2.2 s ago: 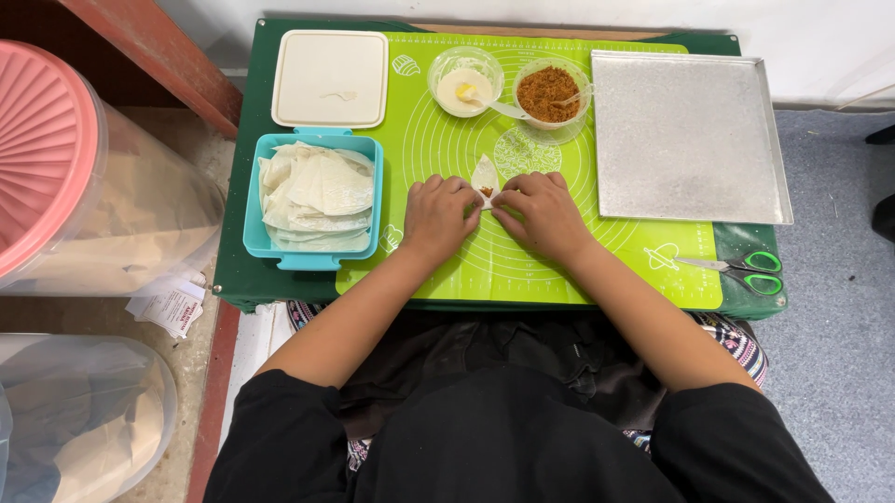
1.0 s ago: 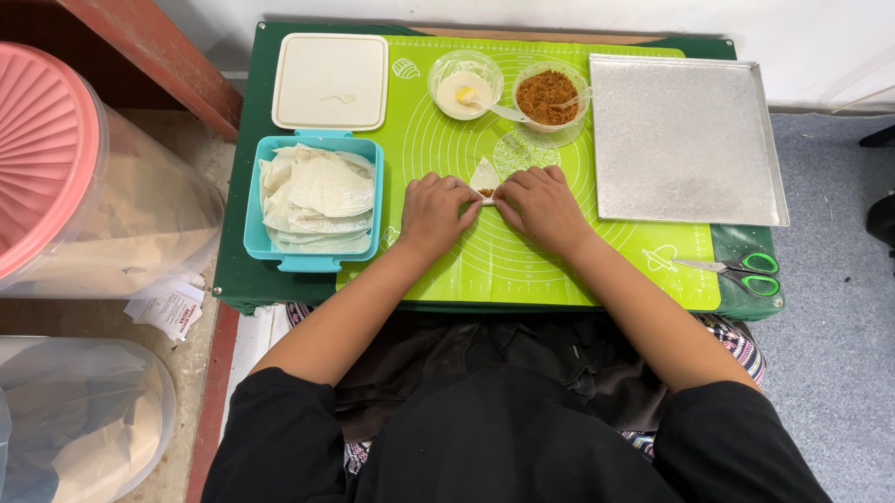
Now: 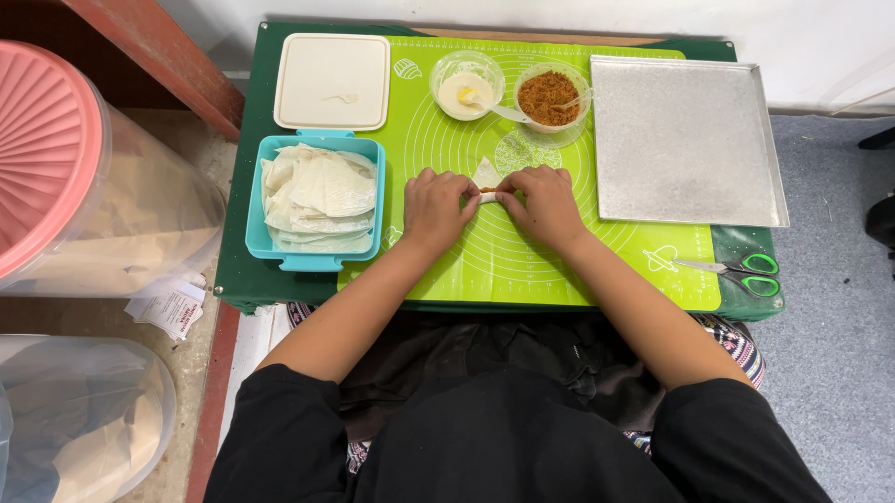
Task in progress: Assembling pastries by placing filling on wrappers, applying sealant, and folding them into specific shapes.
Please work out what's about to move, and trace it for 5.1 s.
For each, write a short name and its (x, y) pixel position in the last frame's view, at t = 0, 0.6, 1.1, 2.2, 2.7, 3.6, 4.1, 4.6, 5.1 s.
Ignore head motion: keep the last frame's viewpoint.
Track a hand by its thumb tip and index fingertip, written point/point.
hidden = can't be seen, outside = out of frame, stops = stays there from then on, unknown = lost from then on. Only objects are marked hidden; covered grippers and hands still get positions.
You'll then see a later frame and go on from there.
left hand: (477, 201)/(471, 198) (479, 202)/(474, 198) (474, 201)/(474, 197) (472, 192)/(469, 192) (473, 190)/(470, 187) (473, 190)/(473, 188) (470, 187)/(469, 185) (470, 182)/(468, 182) (472, 179)/(471, 179)

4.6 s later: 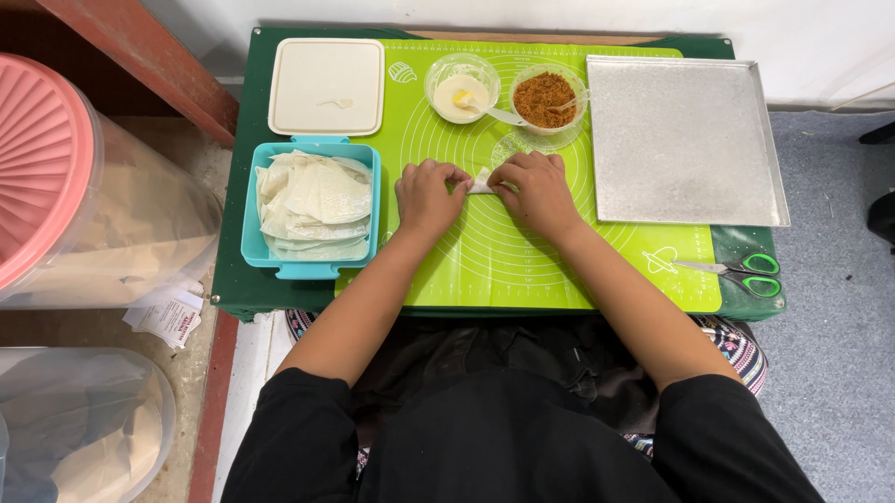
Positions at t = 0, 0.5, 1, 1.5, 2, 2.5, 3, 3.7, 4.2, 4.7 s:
left hand: (466, 185)/(464, 185) (468, 182)/(466, 182) (470, 185)/(469, 184) (470, 183)/(468, 180) (470, 182)/(470, 179) (474, 184)/(470, 180) (472, 175)/(466, 176) (459, 177)/(477, 176) (454, 181)/(477, 179) (459, 184)/(475, 170)
right hand: (494, 188)/(494, 184) (491, 189)/(494, 185) (493, 184)/(495, 180) (494, 181)/(497, 178) (493, 182)/(494, 181) (491, 182)/(495, 178) (492, 175)/(497, 172) (495, 171)/(496, 168) (484, 183)/(490, 173) (477, 174)/(492, 170)

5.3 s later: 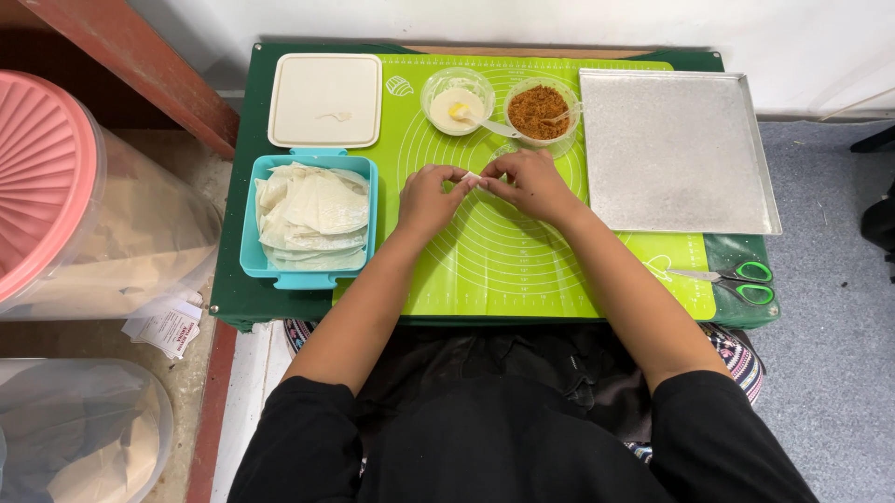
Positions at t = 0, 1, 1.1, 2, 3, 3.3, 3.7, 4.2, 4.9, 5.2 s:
white filled pastry wrapper roll: (471, 179) (480, 178) (485, 176) (506, 160) (530, 178) (539, 180) (541, 176) (599, 168) (607, 203) (603, 204)
left hand: (471, 179)/(466, 177) (474, 169)/(467, 182) (479, 165)/(471, 179) (455, 155)/(459, 161) (520, 179)/(514, 169) (527, 177)/(520, 173) (529, 175)/(524, 176) (550, 163)/(557, 165) (574, 166)/(576, 181) (576, 170)/(576, 183)
right hand: (480, 181)/(484, 181) (491, 181)/(485, 179) (496, 182)/(489, 179) (511, 179)/(505, 160) (545, 200)/(540, 180) (532, 195)/(538, 167) (535, 185)/(541, 165) (604, 171)/(613, 164) (605, 199)/(613, 195) (603, 201)/(608, 194)

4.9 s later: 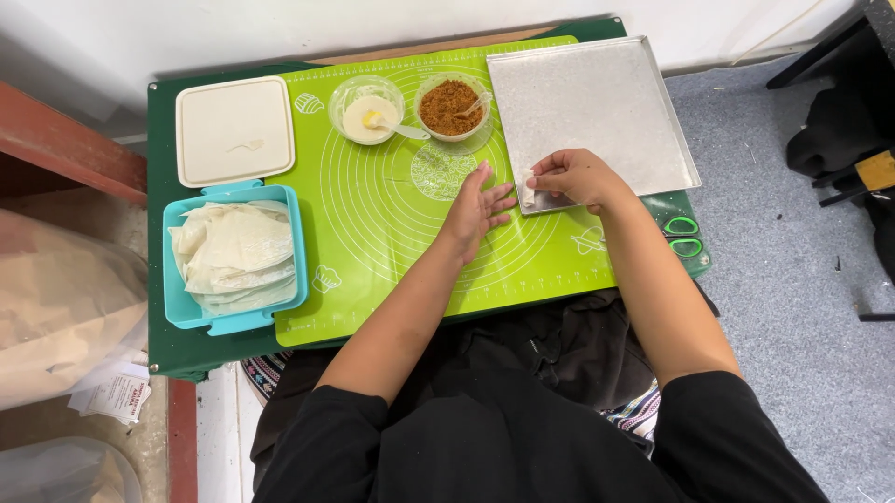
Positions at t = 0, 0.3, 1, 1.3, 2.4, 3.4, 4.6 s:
left hand: (482, 162)/(496, 173) (486, 166)/(496, 174) (486, 166)/(496, 173) (487, 166)/(497, 172) (478, 165)/(492, 171) (501, 177)/(492, 175) (175, 251)/(142, 232)
right hand: (526, 186)/(534, 180) (526, 188)/(531, 179) (529, 187)/(533, 180) (529, 187)/(533, 180) (552, 218)/(551, 198) (551, 208)/(553, 185) (301, 242)/(298, 229)

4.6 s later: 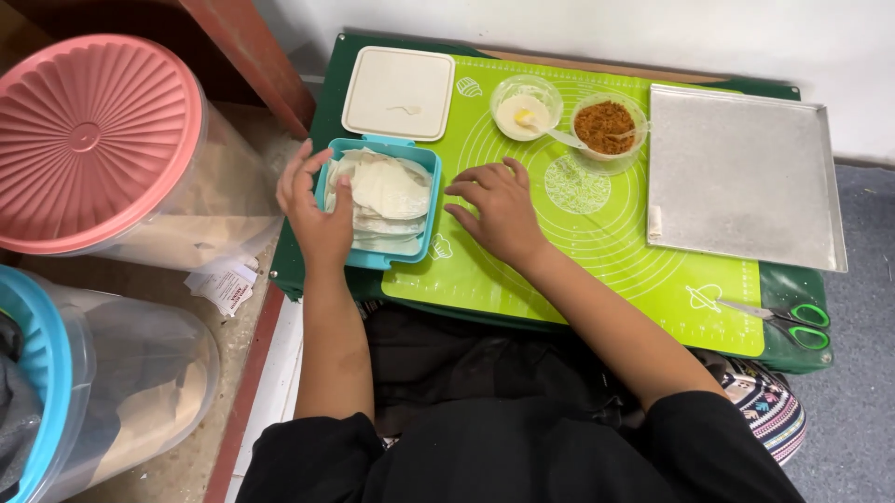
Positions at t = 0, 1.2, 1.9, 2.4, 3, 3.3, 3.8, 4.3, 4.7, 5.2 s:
white triangular pastry wrapper: (390, 187) (386, 188) (427, 168) (450, 152) (477, 175) (503, 196) (543, 227) (556, 219) (553, 224) (551, 226)
left hand: (346, 181)/(330, 156) (350, 180)/(345, 173) (409, 184)/(398, 165) (394, 172)/(394, 168) (452, 161)/(475, 165) (485, 178)/(510, 164) (534, 189)/(554, 183) (539, 220)/(530, 192) (530, 229)/(523, 188) (528, 234)/(524, 195)
right hand: (445, 207)/(447, 194) (413, 168)/(413, 162) (435, 148)/(435, 146) (448, 130)/(449, 129) (483, 154)/(478, 156) (538, 182)/(543, 181) (572, 220)/(579, 203) (587, 223)/(592, 204) (579, 231)/(583, 211) (575, 233)/(579, 213)

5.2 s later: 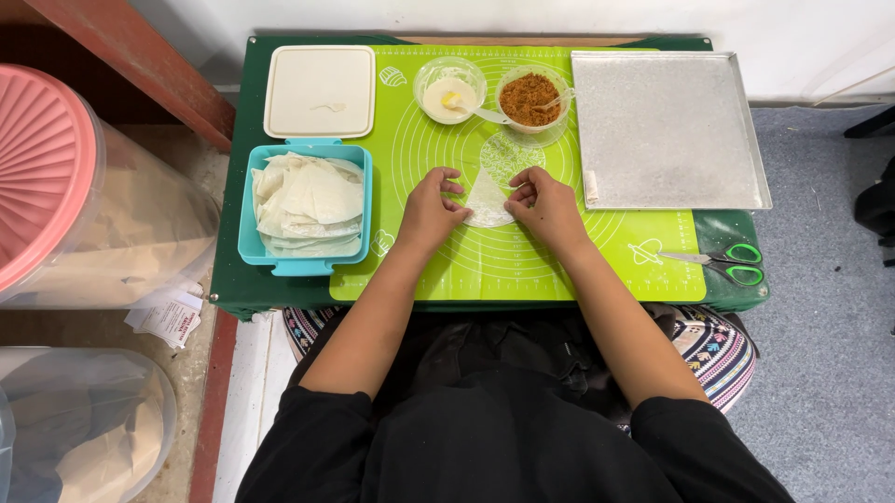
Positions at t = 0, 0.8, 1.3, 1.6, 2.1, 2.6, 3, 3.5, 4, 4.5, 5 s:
small clear plastic filling spoon: (557, 101) (557, 101) (557, 101) (556, 102) (558, 101) (561, 105) (566, 105) (558, 136) (510, 194) (508, 200) (509, 203)
left hand: (466, 215)/(456, 177) (465, 216)/(457, 180) (456, 195)/(444, 181) (455, 197)/(441, 183) (452, 196)/(439, 183) (451, 197)/(438, 183) (453, 199)/(441, 186) (459, 205)/(454, 207) stops
right hand: (511, 208)/(512, 188) (512, 209)/(514, 187) (573, 124)/(577, 116) (565, 93)/(570, 87) (572, 92)/(576, 92) (572, 93)/(578, 94) (583, 97)/(585, 98) (578, 128)/(581, 129) (524, 185)/(529, 183) (523, 191)/(527, 190) (523, 195)/(527, 193)

